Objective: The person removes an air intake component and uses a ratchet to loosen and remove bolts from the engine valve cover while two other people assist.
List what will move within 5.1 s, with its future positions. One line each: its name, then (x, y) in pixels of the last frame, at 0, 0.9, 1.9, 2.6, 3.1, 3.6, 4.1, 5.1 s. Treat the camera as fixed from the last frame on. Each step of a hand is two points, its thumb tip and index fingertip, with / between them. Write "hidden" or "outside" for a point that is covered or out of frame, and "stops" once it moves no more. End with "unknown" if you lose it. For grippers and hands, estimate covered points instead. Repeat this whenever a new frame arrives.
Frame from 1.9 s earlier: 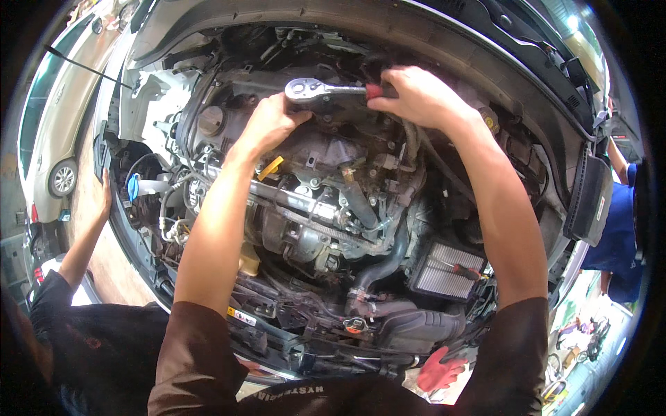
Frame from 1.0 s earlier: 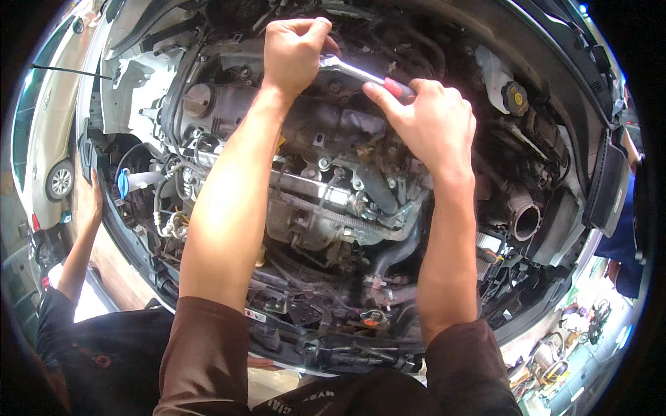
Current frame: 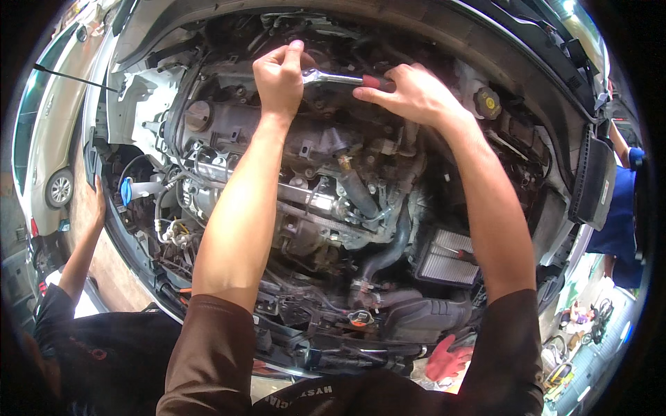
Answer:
chrome ratchet with red and black handle: (352, 80) (354, 82) (350, 80) outside (341, 49) (350, 82) (348, 64) (344, 74)
steel extension bar with long socket: hidden hidden hidden (278, 55) (286, 77) hidden hidden hidden
left hand: (299, 42)/(312, 60) (300, 51)/(309, 70) (306, 102)/(297, 87) (287, 46)/(274, 41) (298, 82)/(288, 76) (305, 101)/(297, 92) (307, 99)/(296, 91) (303, 95)/(294, 88)
right hand: (358, 97)/(398, 96) (352, 94)/(394, 98) (375, 96)/(392, 80) (383, 19)/outside (371, 60)/(377, 39) (377, 95)/(382, 79) (375, 75)/(375, 55) (371, 83)/(371, 66)

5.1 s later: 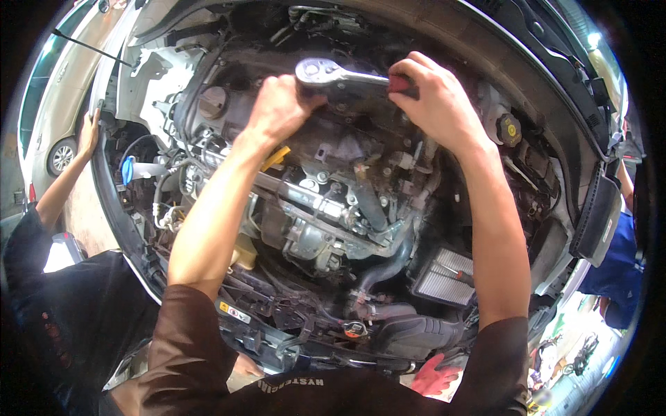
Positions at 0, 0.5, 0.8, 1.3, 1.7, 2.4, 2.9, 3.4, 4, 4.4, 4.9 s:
chrome ratchet with red and black handle: (370, 79) (382, 66) (386, 29) outside (302, 16) (317, 67) (314, 83) (319, 47) (321, 59) (325, 60) (327, 61)
steel extension bar with long socket: hidden hidden (314, 55) (257, 48) (252, 59) hidden hidden hidden hidden hidden hidden
left hand: (324, 95)/(315, 87) (328, 89)/(318, 81) (327, 60)/(313, 58) (264, 32)/(246, 27) (267, 58)/(256, 59) (281, 84)/(275, 75) (280, 85)/(273, 79) (280, 84)/(271, 79) (274, 85)/(270, 77) (273, 30)/(287, 44) (273, 32)/(286, 45)
right hand: (398, 92)/(400, 75) (407, 81)/(407, 66) (425, 48)/(422, 27) (360, 6)/outside (338, 20)/(334, 8) (335, 83)/(344, 68) (323, 108)/(345, 102) (346, 52)/(340, 33) (344, 73)/(358, 48) (329, 79)/(365, 59) (326, 77)/(368, 61)

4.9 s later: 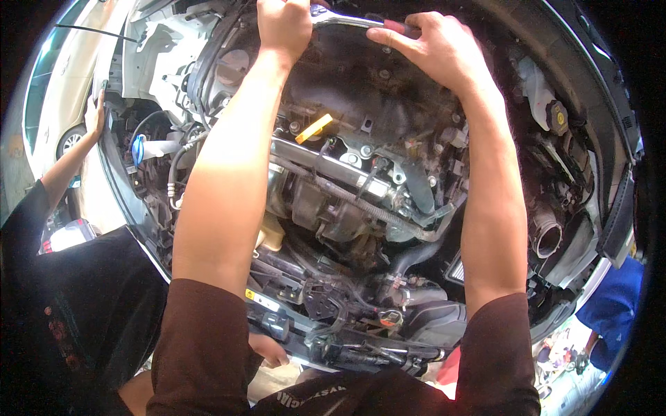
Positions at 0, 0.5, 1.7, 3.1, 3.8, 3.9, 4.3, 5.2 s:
chrome ratchet with red and black handle: (368, 23) (369, 25) hidden (352, 20) (349, 14) (351, 17) (335, 5) (327, 18)
left hand: outside/(319, 5) outside/(322, 6) outside/(325, 7) (313, 52)/(299, 43) (316, 49)/(305, 35) (318, 49)/(308, 35) (317, 43)/(303, 28) (315, 47)/(305, 38)
right hand: (370, 39)/(412, 27) (371, 44)/(415, 42) (378, 48)/(419, 56) (377, 26)/(378, 5) (370, 16)/(357, 7) (358, 20)/(344, 6) (337, 12)/outside (336, 18)/(301, 6)

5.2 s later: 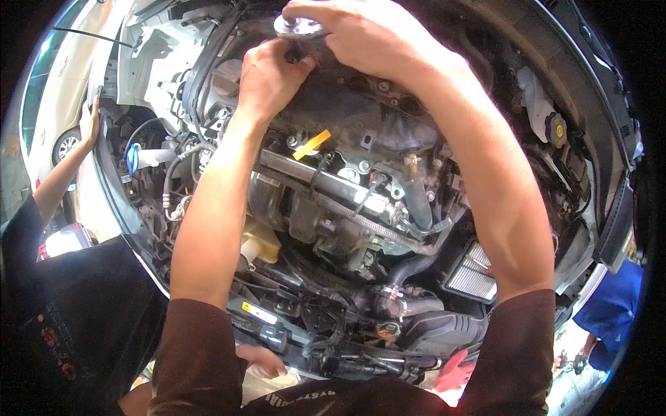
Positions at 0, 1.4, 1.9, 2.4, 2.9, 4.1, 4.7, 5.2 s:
chrome ratchet with red and black handle: (327, 28) hidden hidden (258, 12) (304, 28) (308, 18) hidden hidden
steel extension bar with long socket: (295, 54) (255, 13) (241, 24) (247, 38) hidden hidden hidden hidden
left hand: (313, 57)/(303, 47) outside (253, 20)/(236, 19) (266, 44)/(251, 38) (267, 41)/(255, 36) outside/(262, 9) outside unknown
right hand: (337, 29)/(300, 15) outside outside (259, 24)/(256, 4) (335, 54)/(326, 24) (315, 31)/(364, 26) (311, 34)/(361, 42) (309, 33)/(366, 40)

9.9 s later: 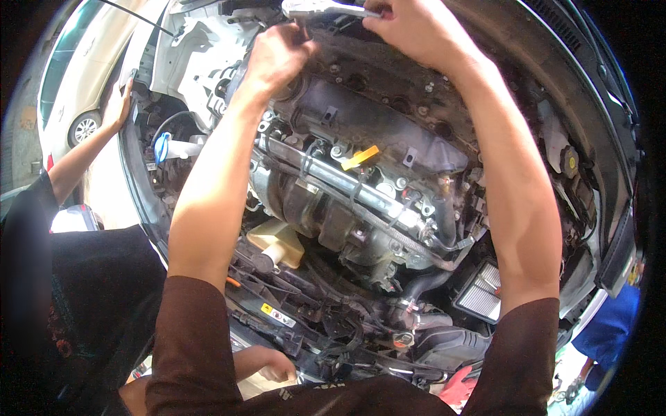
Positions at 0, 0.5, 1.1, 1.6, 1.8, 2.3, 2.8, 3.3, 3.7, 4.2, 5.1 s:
chrome ratchet with red and black handle: (352, 10) (462, 283) outside outside outside (337, 412) (311, 359) (288, 334) hidden hidden hidden
steel extension bar with long socket: (303, 33) (351, 13) outside outside outside (315, 406) (300, 354) (282, 331) hidden hidden hidden
left hand: (318, 44)/(304, 39) outside outside outside outside (322, 405)/(324, 403) (304, 352)/(308, 353) (288, 331)/(290, 331) (335, 356)/(350, 352) (308, 373)/(314, 375) (232, 294)/(219, 269)

